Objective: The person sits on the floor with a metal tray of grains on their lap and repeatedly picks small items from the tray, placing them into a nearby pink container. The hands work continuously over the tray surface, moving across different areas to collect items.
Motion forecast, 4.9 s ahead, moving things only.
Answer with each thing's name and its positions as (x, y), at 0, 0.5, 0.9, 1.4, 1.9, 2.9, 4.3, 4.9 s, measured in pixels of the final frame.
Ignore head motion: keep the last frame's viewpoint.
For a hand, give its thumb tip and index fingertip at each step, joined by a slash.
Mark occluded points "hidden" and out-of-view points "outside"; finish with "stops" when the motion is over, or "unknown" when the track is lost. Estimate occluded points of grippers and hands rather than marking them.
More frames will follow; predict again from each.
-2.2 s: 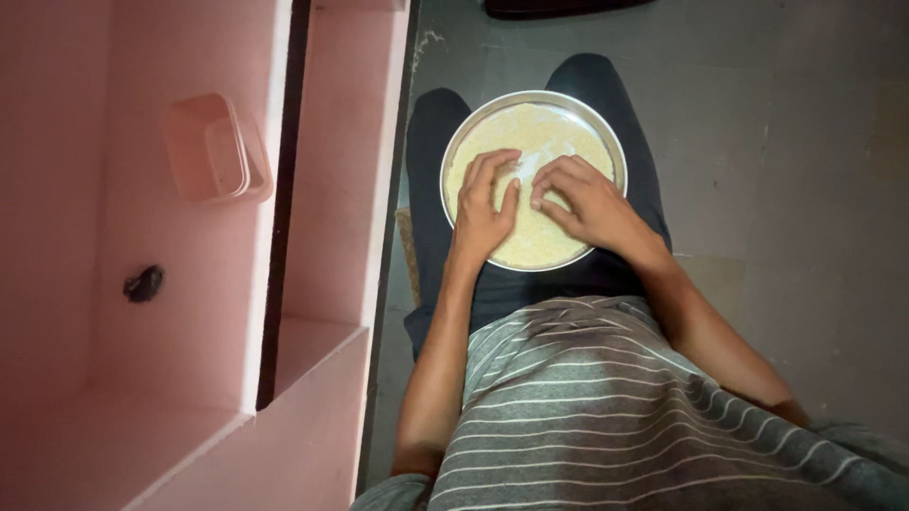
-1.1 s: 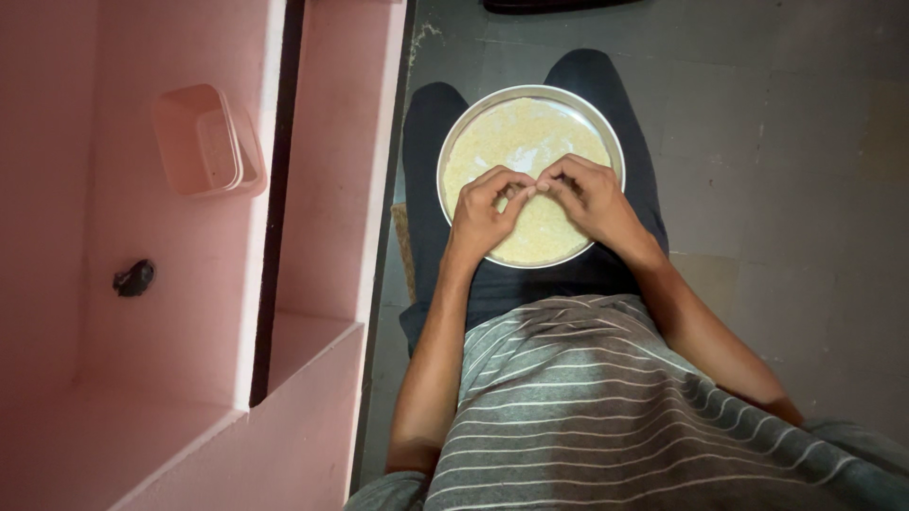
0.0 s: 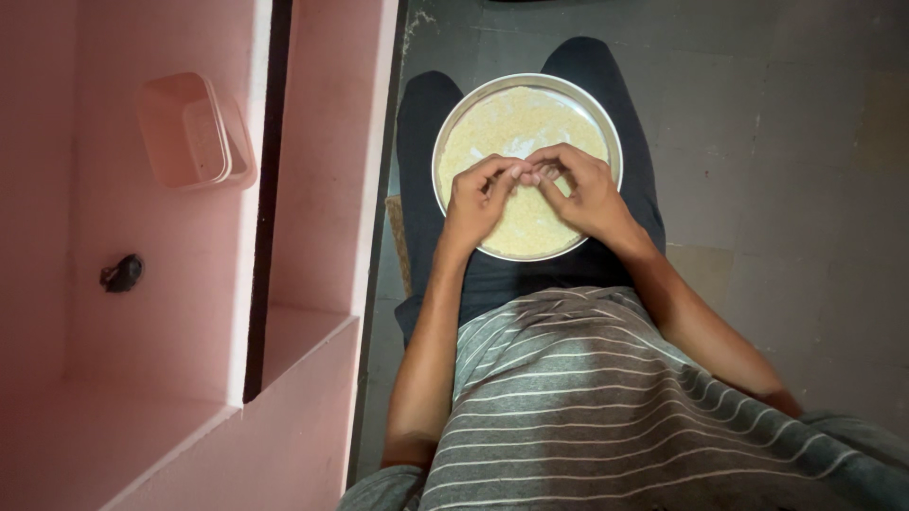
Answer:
left hand: (520, 170)/(529, 165) (524, 173)/(525, 165) (528, 179)/(524, 169) (524, 174)/(521, 165) (516, 172)/(513, 165) (195, 127)/(189, 140) (554, 240)/(532, 168) (522, 181)/(531, 167)
right hand: (535, 176)/(532, 157) (530, 184)/(530, 171) (530, 200)/(527, 177) (519, 227)/(517, 184) (531, 188)/(528, 178) (533, 180)/(529, 172) (560, 165)/(553, 158) (568, 162)/(560, 156)

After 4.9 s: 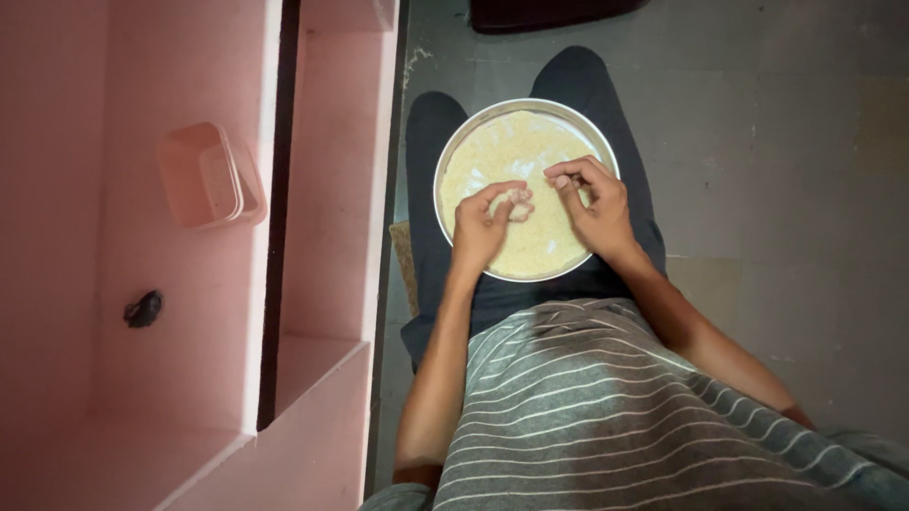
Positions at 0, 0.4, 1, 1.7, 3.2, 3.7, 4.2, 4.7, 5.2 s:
left hand: (516, 198)/(525, 184) (492, 180)/(526, 180) (480, 178)/(522, 178) (519, 208)/(537, 192) (512, 226)/(517, 203) (520, 234)/(518, 204) (519, 218)/(515, 192) stops
right hand: (559, 178)/(551, 173) (553, 178)/(547, 170) (531, 196)/(536, 178) (541, 213)/(546, 178) (553, 210)/(533, 191) (552, 220)/(546, 205) (547, 219)/(544, 210) stops

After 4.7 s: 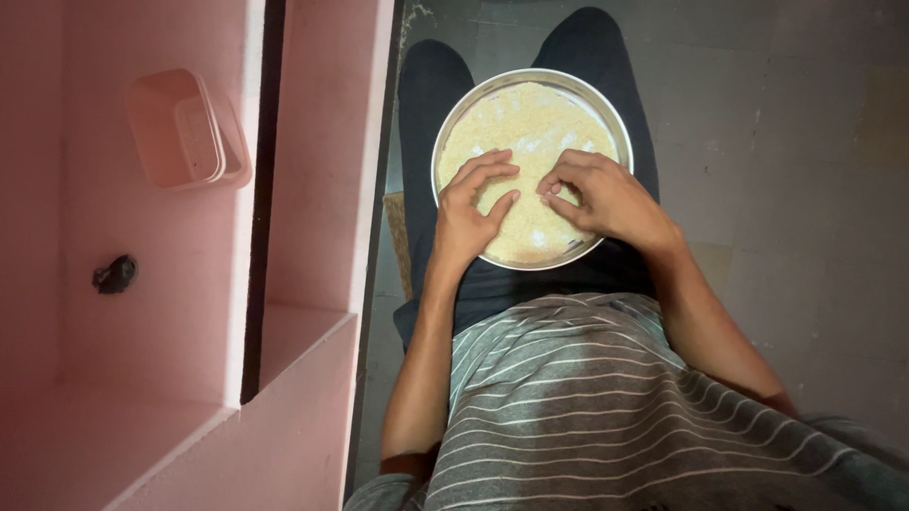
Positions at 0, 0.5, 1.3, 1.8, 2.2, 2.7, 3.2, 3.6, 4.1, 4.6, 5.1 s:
left hand: (517, 196)/(516, 170) (516, 196)/(515, 170) (530, 203)/(535, 186) (515, 189)/(513, 181) (475, 176)/(468, 169) (220, 147)/(222, 154) (201, 126)/(189, 126) (397, 161)/(392, 150) (509, 164)/(498, 137) (498, 165)/(490, 150) (492, 163)/(487, 150)
right hand: (545, 201)/(544, 191) (543, 198)/(543, 189) (539, 193)/(537, 187) (546, 177)/(547, 171) (539, 189)/(543, 178) (540, 190)/(555, 184) (546, 185)/(540, 174) stops

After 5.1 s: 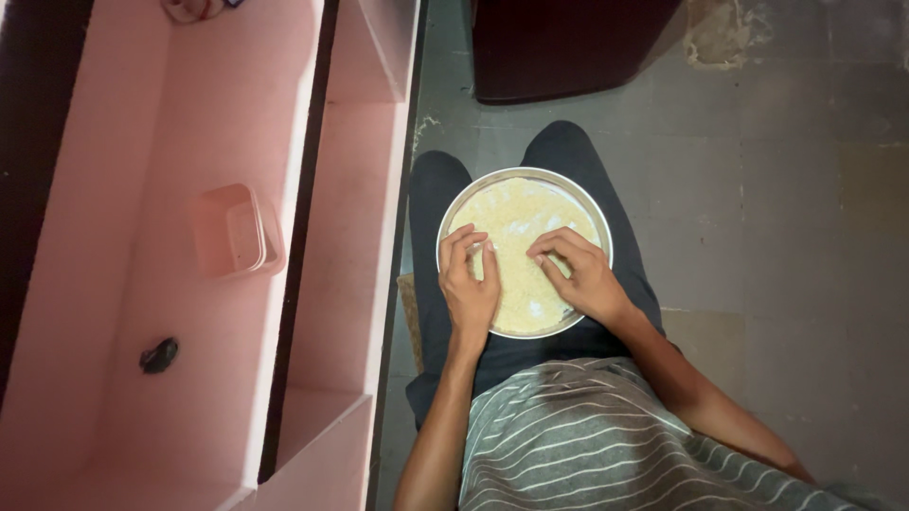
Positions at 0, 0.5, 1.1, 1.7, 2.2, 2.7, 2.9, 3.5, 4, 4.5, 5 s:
left hand: (488, 245)/(483, 235) (486, 244)/(483, 235) (484, 250)/(483, 250) (485, 251)/(486, 247) (485, 251)/(486, 247) (483, 251)/(484, 245) (487, 251)/(486, 245) (524, 265)/(525, 247) (524, 267)/(524, 253) (519, 259)/(515, 253) (520, 260)/(514, 255)
right hand: (537, 261)/(534, 252) (536, 260)/(533, 253) (536, 263)/(531, 255) (521, 288)/(527, 243) (519, 294)/(511, 264) (530, 275)/(520, 256) (523, 269)/(519, 256) (536, 251)/(530, 224) (536, 263)/(532, 209) (528, 265)/(529, 254) (532, 262)/(538, 254)

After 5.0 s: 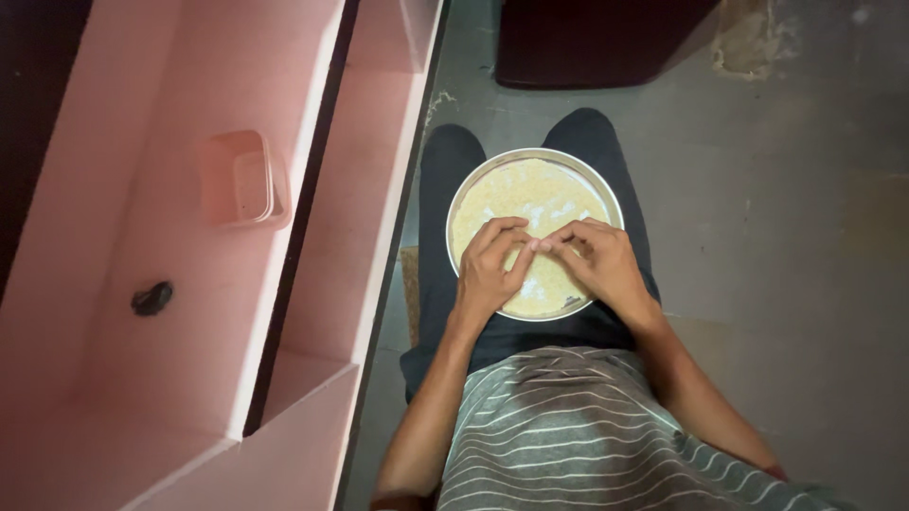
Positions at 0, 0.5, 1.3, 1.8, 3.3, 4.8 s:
right hand: (546, 247)/(552, 239) (544, 245)/(541, 240) (551, 242)/(548, 235) (551, 247)/(544, 239) (572, 227)/(553, 205) (554, 238)/(550, 230)

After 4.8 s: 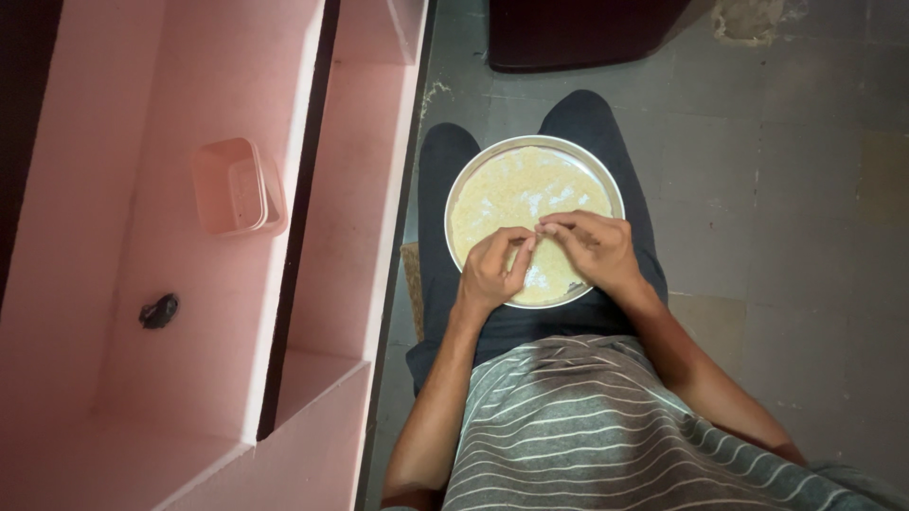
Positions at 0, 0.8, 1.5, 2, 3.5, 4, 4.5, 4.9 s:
left hand: (533, 241)/(528, 234) (549, 233)/(545, 224) (617, 210)/(612, 200) (606, 210)/(602, 200) (233, 193)/(230, 185) (388, 218)/(381, 208) (513, 281)/(487, 224) (523, 293)/(508, 231)
right hand: (551, 229)/(546, 220) (447, 382)/(439, 372) (410, 507)/(397, 494) (408, 504)/(428, 456) (549, 240)/(549, 229) (552, 291)/(547, 212) (557, 301)/(537, 205) (543, 294)/(528, 231)

